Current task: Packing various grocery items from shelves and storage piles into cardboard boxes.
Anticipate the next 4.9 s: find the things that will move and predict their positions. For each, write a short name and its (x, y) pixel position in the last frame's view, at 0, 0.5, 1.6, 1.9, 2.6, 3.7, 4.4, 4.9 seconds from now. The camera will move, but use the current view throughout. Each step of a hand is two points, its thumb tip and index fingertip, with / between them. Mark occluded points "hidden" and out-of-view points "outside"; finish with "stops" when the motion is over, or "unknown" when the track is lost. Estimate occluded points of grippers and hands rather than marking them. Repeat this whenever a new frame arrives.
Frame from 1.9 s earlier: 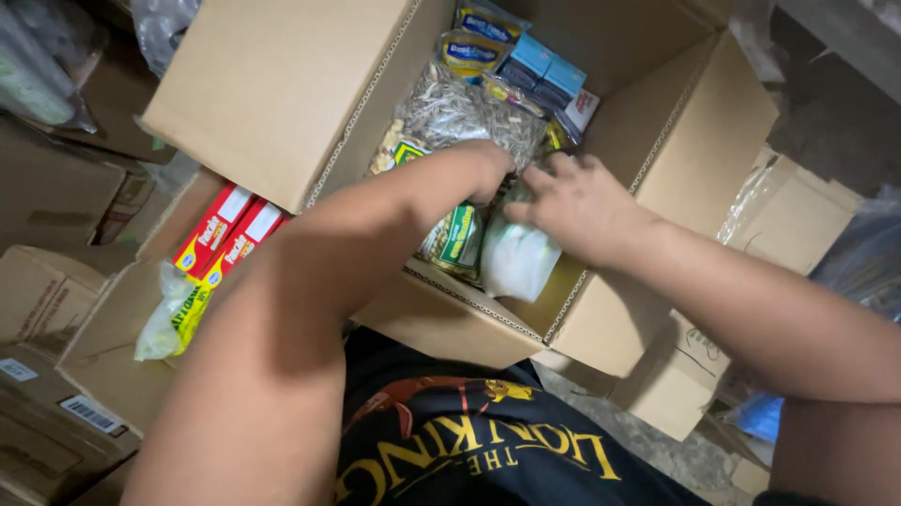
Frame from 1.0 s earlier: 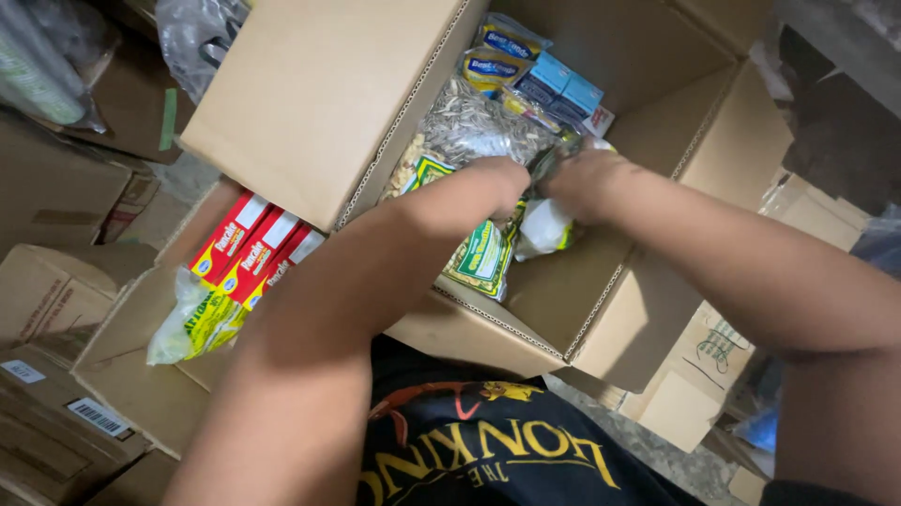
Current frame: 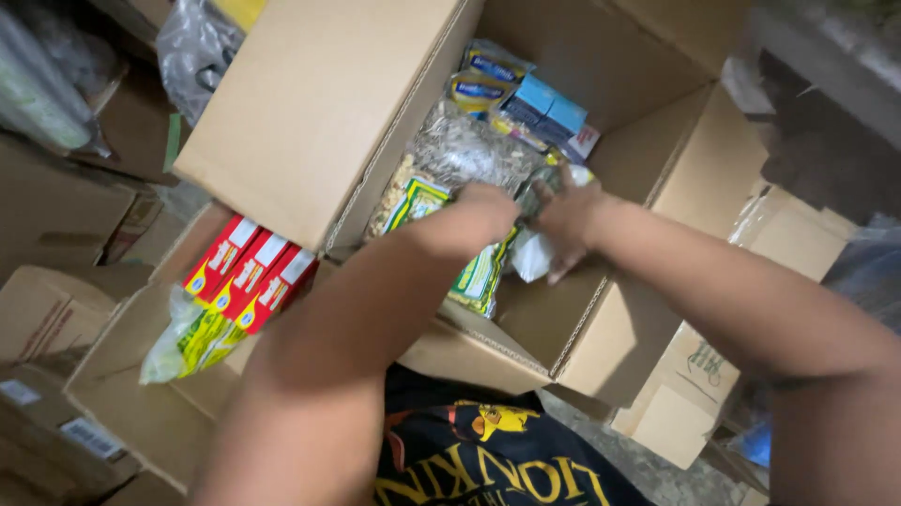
small clear bag of white goods: (542, 236) (542, 220) (513, 270) stops
yellow-green printed plastic packet: (194, 342) (194, 342) (179, 351) (218, 351) outside (480, 166) (480, 141) (387, 265)
left hand: (499, 231)/(503, 216) (501, 236)/(510, 208) (195, 368)/(146, 354) (189, 367)/(195, 362) outside (431, 154)/(431, 138) (455, 209)/(474, 157) (176, 280)/(149, 245)
right hand: (561, 273)/(525, 227) (541, 267)/(522, 222) (198, 439)/(163, 427) (253, 406)/(227, 402) (231, 397)/(218, 271) (486, 200)/(492, 173) (499, 221)/(507, 145) (302, 369)/(283, 332)

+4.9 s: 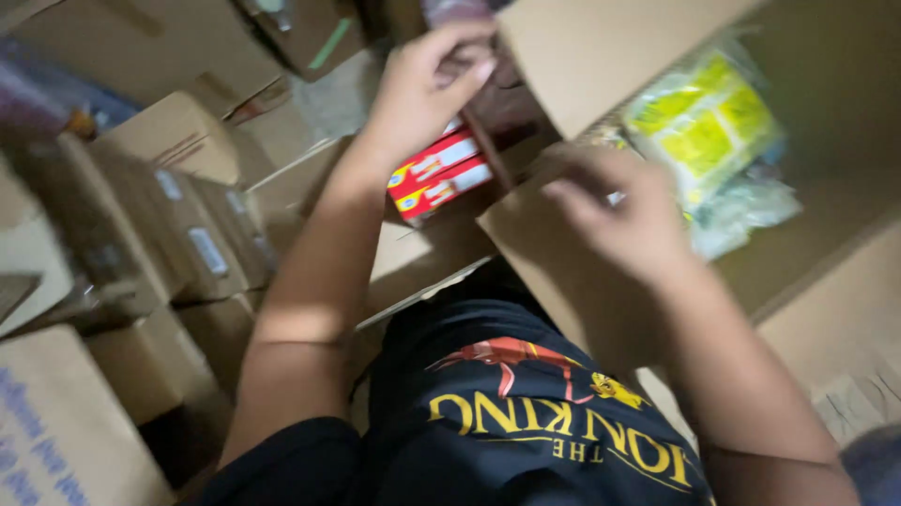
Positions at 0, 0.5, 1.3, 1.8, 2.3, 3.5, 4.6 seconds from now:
red pancake mix box: (445, 190) (440, 194) (422, 190) (739, 140) (754, 142) (695, 160) (695, 160)
red pancake mix box: (434, 166) (434, 166) (434, 166) (434, 166) (434, 166) (443, 150) (456, 119)
left hand: (490, 76)/(492, 37) (440, 226)/(416, 157) (414, 197)/(406, 145) (674, 45)/outside (680, 162)/(705, 92) (472, 146)/(464, 114) (442, 156)/(420, 8)
right hand: (561, 189)/(562, 152) (473, 208)/(473, 192) (478, 217)/(483, 173) (667, 229)/(755, 118) (738, 165)/(730, 158) (618, 201)/(627, 172) (514, 202)/(589, 107)

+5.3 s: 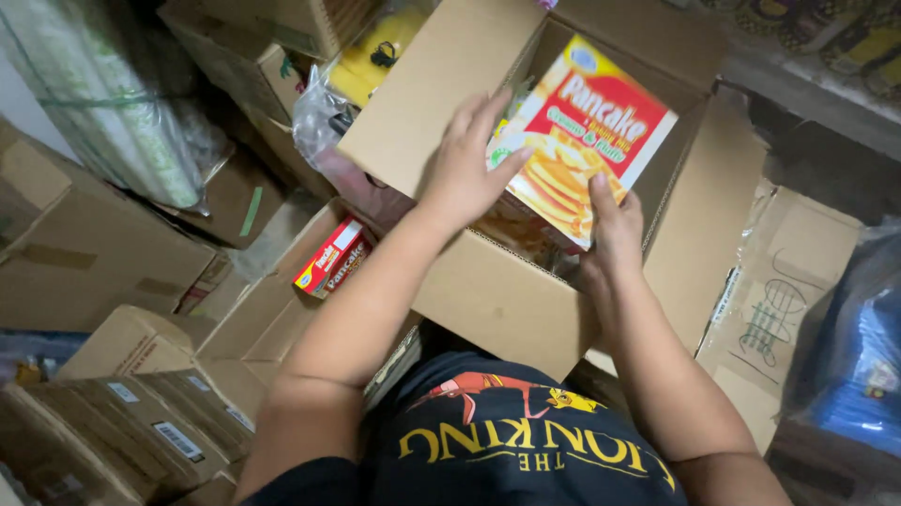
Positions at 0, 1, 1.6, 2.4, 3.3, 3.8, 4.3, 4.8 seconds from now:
red pancake mix box: (583, 141) (540, 198) (600, 197) (545, 239) (579, 194) stops
red pancake mix box: (332, 259) (332, 259) (332, 259) (332, 259) (357, 254) (299, 254) (546, 159) (547, 190)
left hand: (527, 149)/(495, 88) (529, 215)/(519, 167) (508, 178)/(488, 138) (529, 201)/(522, 171) (369, 277)/(342, 245) (293, 266)/(255, 235) (445, 153)/(427, 116) (511, 187)/(505, 143)
right hand: (597, 177)/(599, 168) (544, 216)/(536, 216) (631, 192)/(610, 188) (545, 190)/(555, 205) (436, 290)/(416, 257) (443, 268)/(436, 220) (596, 186)/(672, 122) (586, 218)/(620, 189)

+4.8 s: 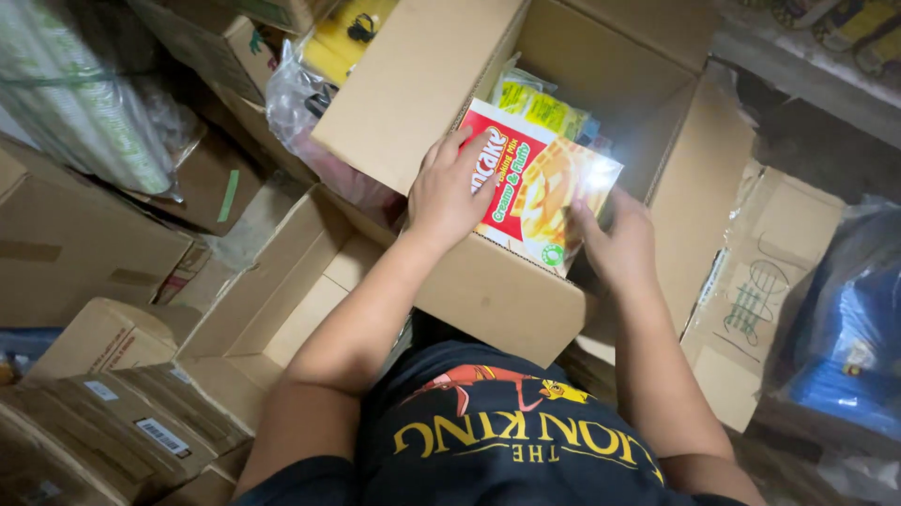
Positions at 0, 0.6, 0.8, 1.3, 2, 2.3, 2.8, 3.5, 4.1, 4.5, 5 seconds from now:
red pancake mix box: (532, 186) (532, 171) (534, 162) (560, 157) (861, 221) stops
left hand: (494, 183)/(486, 135) (515, 190)/(498, 141) (515, 189)/(503, 139) (522, 172)/(513, 118) outside outside outside outside outside outside outside
right hand: (575, 212)/(609, 178) (552, 215)/(611, 167) (561, 206)/(621, 156) (721, 280)/(752, 261) outside outside outside outside outside outside outside

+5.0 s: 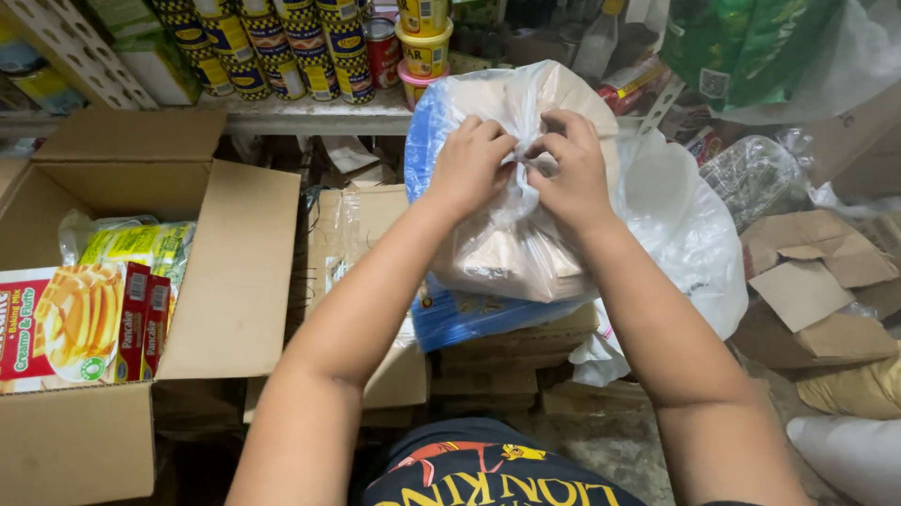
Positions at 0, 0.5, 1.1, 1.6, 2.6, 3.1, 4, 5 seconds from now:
large translucent plastic bag: (521, 183) (519, 181) (521, 181) (522, 184) (482, 209) (478, 229) (491, 221) (531, 204)
tied bundle of brown paper bags: hidden hidden hidden hidden hidden (549, 242) (549, 242) (588, 236)
left hand: (510, 166)/(515, 141) (516, 156)/(510, 140) (508, 137)/(503, 128) (517, 126)/(507, 131) (395, 263)/(379, 216) (467, 348)/(451, 311) (476, 357)/(474, 333) (591, 268)/(557, 181)
right hand: (531, 174)/(533, 153) (532, 160)/(538, 146) (532, 159)/(537, 147) (526, 161)/(540, 133) (536, 255)/(559, 194) (551, 360)/(545, 345) (597, 333)/(596, 329) (613, 319)/(641, 290)

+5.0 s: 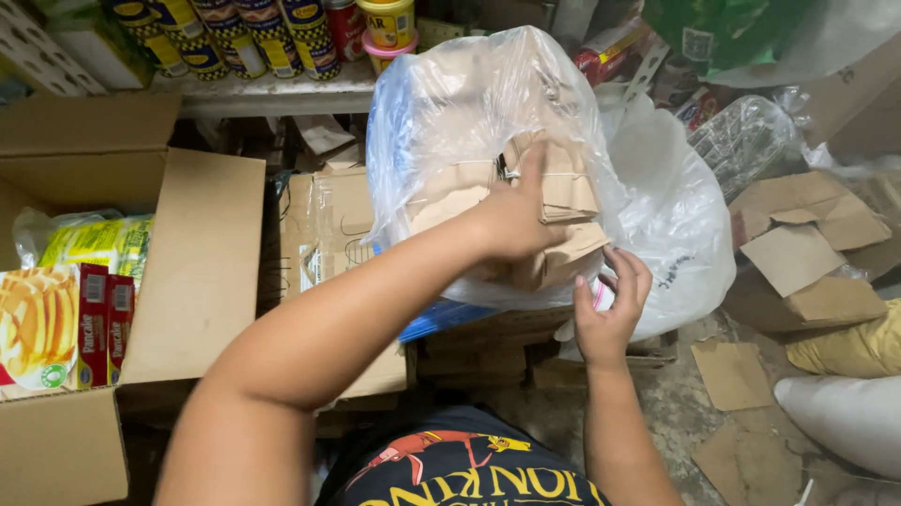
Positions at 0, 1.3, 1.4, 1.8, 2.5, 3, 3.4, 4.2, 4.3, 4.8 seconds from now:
large translucent plastic bag: (496, 162) (532, 194) stops
tied bundle of brown paper bags: (556, 197) (479, 312) (474, 322) (283, 283) (53, 283) (77, 303) (65, 316) (43, 285) outside outside
left hand: (559, 230)/(526, 139) (448, 272)/(435, 199) (410, 319)/(404, 227) (212, 402)/(132, 316) outside outside outside outside outside (322, 341)/(329, 294)
right hand: (580, 281)/(607, 251) (594, 316)/(587, 302) (564, 341)/(548, 303) (310, 328)/(320, 290) outside outside outside outside (7, 365)/outside (421, 275)/(454, 246)

